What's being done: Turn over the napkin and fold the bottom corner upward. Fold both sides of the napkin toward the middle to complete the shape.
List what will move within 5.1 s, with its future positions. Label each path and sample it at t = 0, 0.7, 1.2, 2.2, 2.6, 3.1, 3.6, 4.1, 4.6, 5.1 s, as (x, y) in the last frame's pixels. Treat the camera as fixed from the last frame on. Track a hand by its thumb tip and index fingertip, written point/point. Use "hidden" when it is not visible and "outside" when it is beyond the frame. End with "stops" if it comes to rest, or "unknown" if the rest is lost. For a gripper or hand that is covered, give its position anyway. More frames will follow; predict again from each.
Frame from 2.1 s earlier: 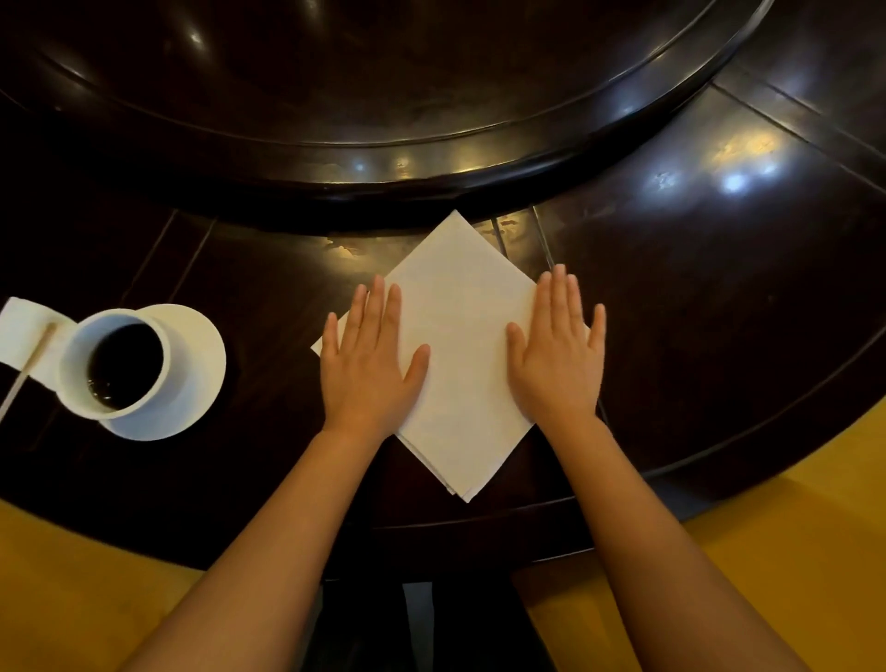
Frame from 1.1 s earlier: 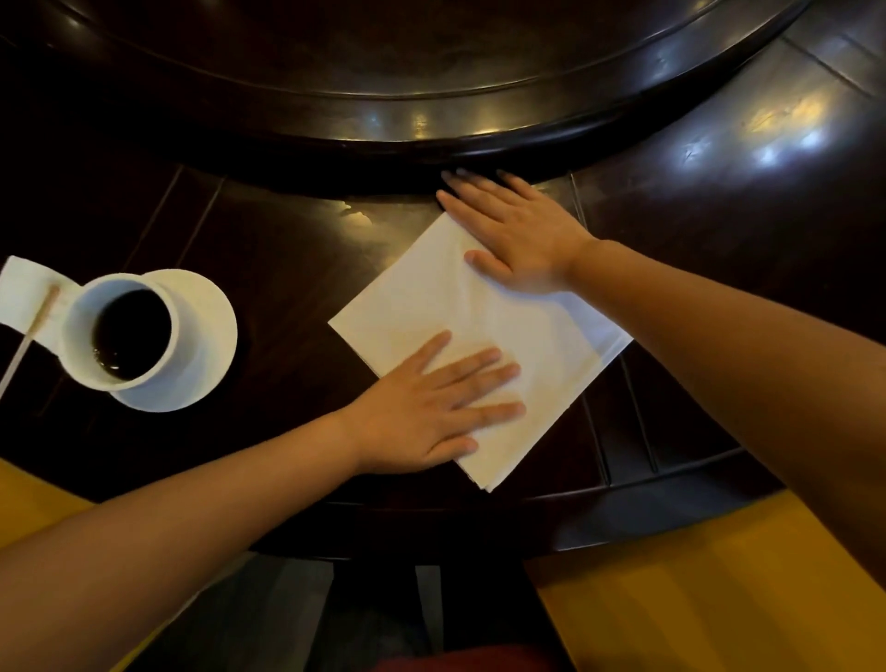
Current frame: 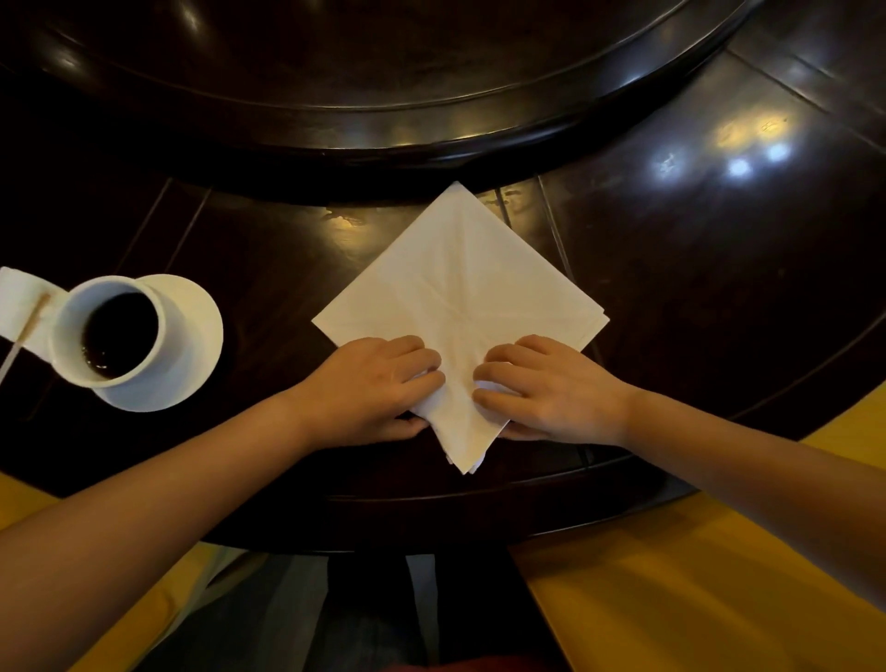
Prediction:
white cloth napkin: (461, 324) (457, 323) (453, 329) (455, 321) (456, 325) (458, 326) (455, 324) (445, 324) (445, 312) (459, 313)
left hand: (417, 417)/(425, 380) (394, 378)/(405, 367) (378, 331)/(395, 322) (382, 303)/(375, 292) (470, 306)/(477, 250) (475, 306)/(479, 247) (426, 341)/(424, 281) (370, 448)/(359, 377) (463, 307)/(418, 240) (469, 302)/(425, 249)
right hand: (492, 422)/(486, 397) (516, 387)/(500, 373) (497, 350)/(504, 305) (517, 295)/(521, 287) (478, 325)/(494, 274) (575, 350)/(621, 301) (442, 302)/(438, 251) (427, 310)/(402, 264) (511, 282)/(528, 228) (564, 271)/(569, 265)

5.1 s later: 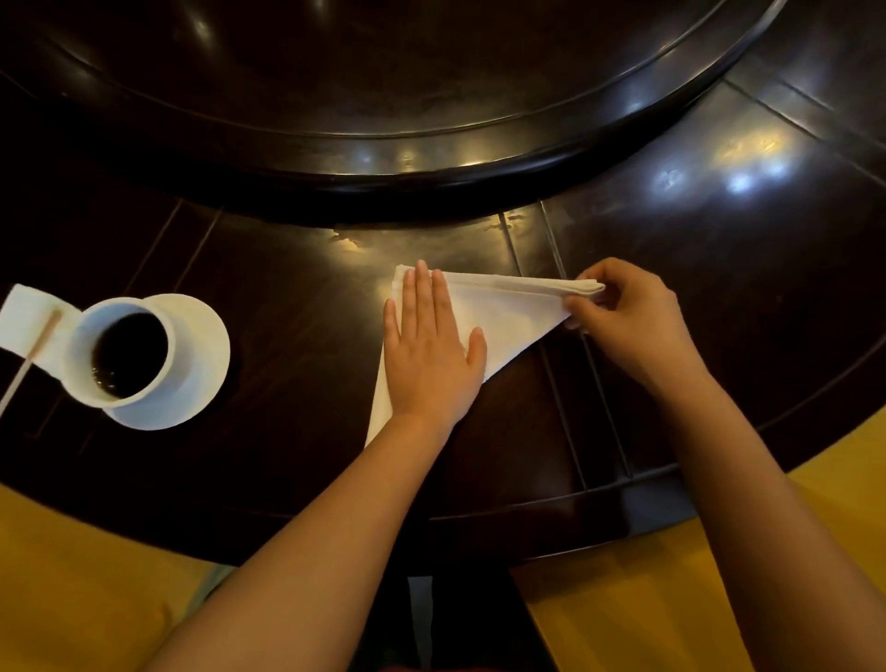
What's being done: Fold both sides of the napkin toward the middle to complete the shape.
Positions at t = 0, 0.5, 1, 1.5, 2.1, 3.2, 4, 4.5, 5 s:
white cloth napkin: (461, 335) (470, 329) (439, 356) (433, 363) (431, 367) (435, 378) (437, 388) (332, 388) (284, 379)
left hand: (471, 325)/(428, 272) (462, 296)/(427, 257) (396, 230)/(420, 286) (403, 278)/(403, 279) (402, 284)/(405, 292) (418, 434)/(418, 375) (470, 473)/(440, 409) (375, 463)/(339, 406) (335, 452)/(298, 397)
right hand: (565, 298)/(570, 292) (544, 265)/(545, 264) (461, 368)/(462, 365) (397, 447)/(401, 449) (448, 378)/(454, 319) (452, 403)/(466, 342) (442, 394)/(412, 343) (340, 393)/(302, 347) (294, 385)/(256, 339)

